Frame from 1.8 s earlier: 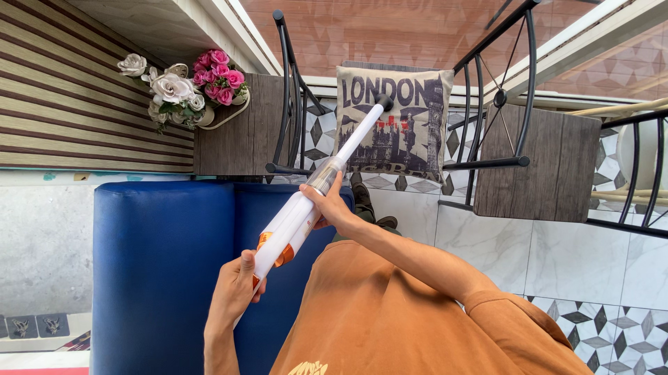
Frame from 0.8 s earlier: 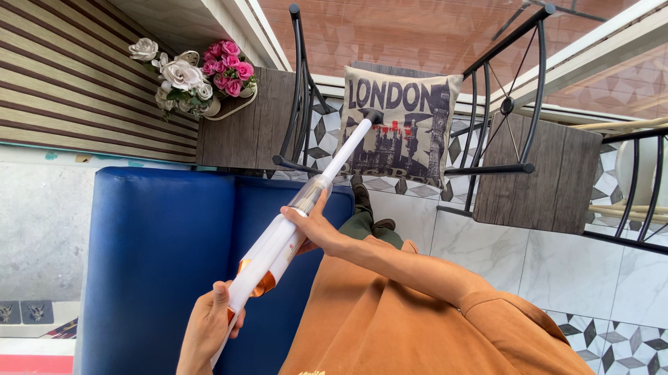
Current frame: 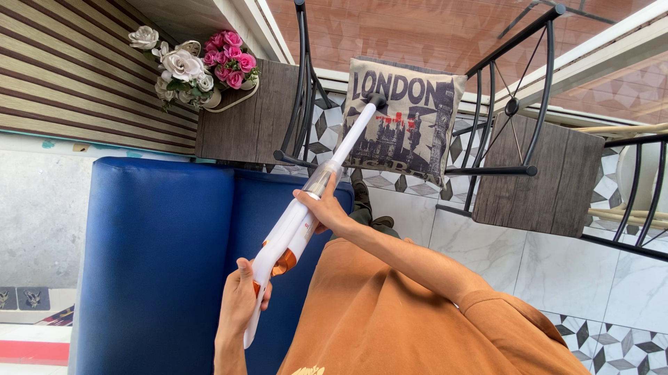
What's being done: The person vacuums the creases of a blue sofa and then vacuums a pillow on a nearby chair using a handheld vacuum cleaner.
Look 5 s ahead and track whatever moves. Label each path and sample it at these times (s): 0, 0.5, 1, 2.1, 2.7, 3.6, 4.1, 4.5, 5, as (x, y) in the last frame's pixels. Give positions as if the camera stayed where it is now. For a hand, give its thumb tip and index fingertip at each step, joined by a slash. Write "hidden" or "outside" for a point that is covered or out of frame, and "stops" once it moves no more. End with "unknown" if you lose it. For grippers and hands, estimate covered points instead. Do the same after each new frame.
white handheld vacuum cleaner: (301, 208) (311, 194) (300, 204) (308, 178) (311, 208) (312, 212) (310, 193) (342, 157) (438, 136)
left hand: (243, 259)/(274, 275) (255, 236)/(286, 254) (232, 255)/(271, 272) (246, 222)/(283, 236) (247, 268)/(288, 277) (249, 270)/(289, 276) (248, 241)/(290, 250) (348, 223)/(342, 206) (513, 251)/(459, 198)
right hand: (297, 193)/(338, 171) (306, 173)/(344, 155) (292, 189)/(331, 164) (296, 164)/(330, 142) (296, 201)/(325, 169) (300, 205)/(325, 175) (317, 179)/(330, 159) (385, 181)/(369, 190) (448, 226)/(434, 200)

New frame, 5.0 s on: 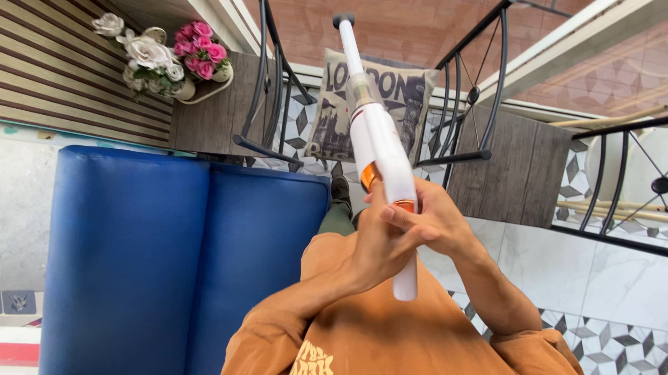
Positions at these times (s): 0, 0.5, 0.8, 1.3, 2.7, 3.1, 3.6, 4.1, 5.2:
white handheld vacuum cleaner: (373, 123) (408, 125) (419, 123) (438, 190) (483, 152) (474, 150) (448, 138) (456, 138) (450, 136)
left hand: (439, 230)/(398, 184) (422, 223)/(408, 233) (355, 150)/(357, 166) (348, 109)/(370, 120) (366, 106)/(382, 117) (370, 111)/(387, 119) (371, 101)/(372, 114) (407, 109)/(377, 125) (411, 111)/(380, 120)
right hand: (384, 209)/(378, 187) (431, 207)/(427, 193) (463, 205)/(455, 195) (515, 285)/(502, 270) (603, 205)/(598, 196) (584, 197)/(575, 190) (524, 169)/(516, 164) (540, 178)/(535, 172) (524, 175)/(520, 163)

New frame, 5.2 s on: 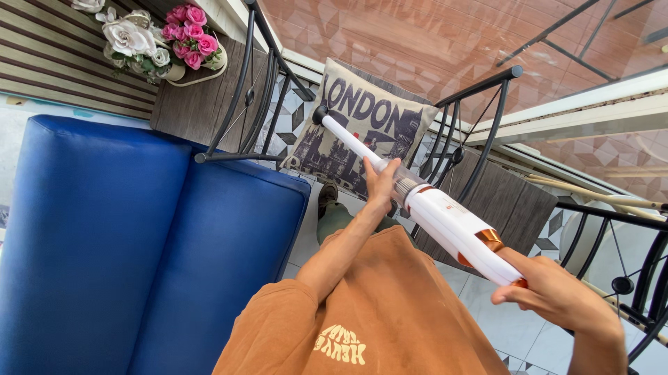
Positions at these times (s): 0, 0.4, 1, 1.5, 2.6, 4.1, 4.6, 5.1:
white handheld vacuum cleaner: (427, 205) (453, 213) (479, 228) (471, 236) (404, 231) (444, 240) (410, 224) (393, 218)
left hand: (396, 161)/(365, 156) (416, 164)/(379, 160) (443, 177)/(401, 172) (438, 183)/(397, 176) (377, 181)/(354, 173) (407, 194)/(375, 187) (378, 180)/(353, 175) (366, 175)/(347, 169)
right hand: (482, 291)/(488, 264) (535, 320)/(543, 295) (577, 340)/(577, 309) (562, 341)/(563, 315) (442, 331)/(449, 292) (524, 357)/(524, 319) (461, 318)/(469, 283) (436, 312)/(439, 272)

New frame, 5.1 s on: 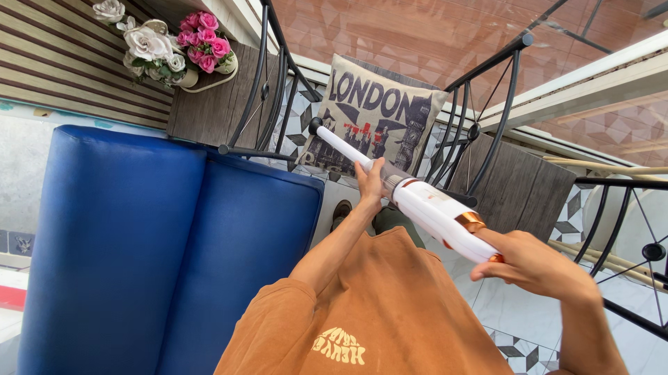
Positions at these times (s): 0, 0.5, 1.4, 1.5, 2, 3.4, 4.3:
white handheld vacuum cleaner: (412, 196) (460, 215) (495, 244) (494, 250) (458, 285) (409, 346) (401, 324)
left hand: (381, 159)/(362, 158) (420, 172)/(388, 172) (456, 194)/(417, 188) (456, 199)/(418, 191) (434, 229)/(401, 209) (410, 279)/(385, 245) (406, 260)/(383, 228)
right hand: (465, 273)/(464, 239) (553, 318)/(554, 287) (596, 371)/(589, 330) outside/(589, 341) outside outside outside

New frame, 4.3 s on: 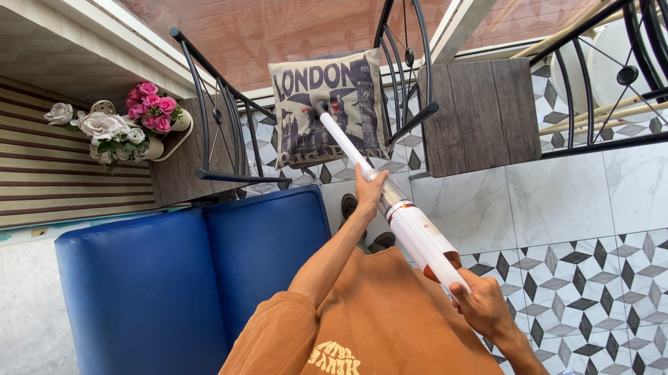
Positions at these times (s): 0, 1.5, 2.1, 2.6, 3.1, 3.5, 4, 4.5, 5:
white handheld vacuum cleaner: (405, 219) (422, 245) (413, 238) (406, 223) (419, 238) (423, 245) (418, 236) (412, 221) (422, 229)
left hand: (387, 173)/(358, 163) (407, 194)/(376, 179) (393, 183)/(372, 179) (388, 169)/(369, 166) (400, 186)/(382, 176) (409, 197)/(389, 187) (406, 189)/(384, 180) (405, 174)/(382, 164) (415, 183)/(392, 174)
right hand: (453, 282)/(442, 279) (472, 315)/(465, 331) (457, 306)/(447, 318) (450, 289)/(442, 303) (472, 307)/(454, 319) (482, 312)/(460, 328) (476, 300)/(453, 316) (476, 283)/(445, 296) (495, 298)/(462, 308)

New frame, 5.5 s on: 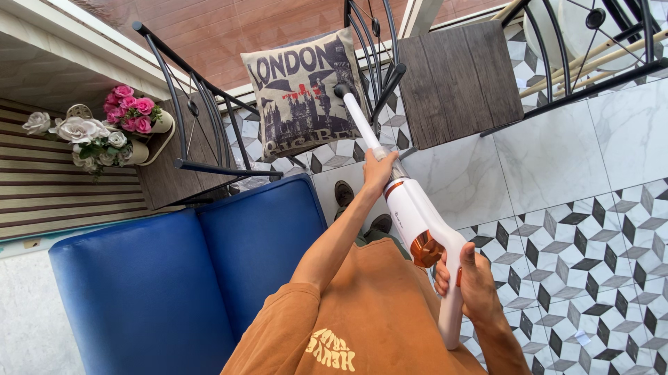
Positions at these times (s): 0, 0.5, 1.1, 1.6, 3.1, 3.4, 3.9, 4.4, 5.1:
white handheld vacuum cleaner: (403, 195) (403, 190) (390, 175) (309, 196) (220, 187) (225, 191) (200, 207) (207, 202) (254, 163)
left hand: (396, 154)/(376, 149) (400, 149)/(378, 145) (373, 129)/(365, 127) (286, 249)/(293, 256) (201, 236)/(206, 258) (186, 252)/(182, 258) (142, 277)/(142, 277) (143, 255)/(145, 265) (212, 198)/(205, 197)
right hand: (476, 247)/(444, 262) (473, 242)/(442, 254) (440, 249)/(417, 250) (311, 263)/(310, 256) (275, 141)/(289, 148) (257, 141)/(269, 153) (232, 161)/(241, 170) (242, 160)/(246, 170) (289, 129)/(297, 138)

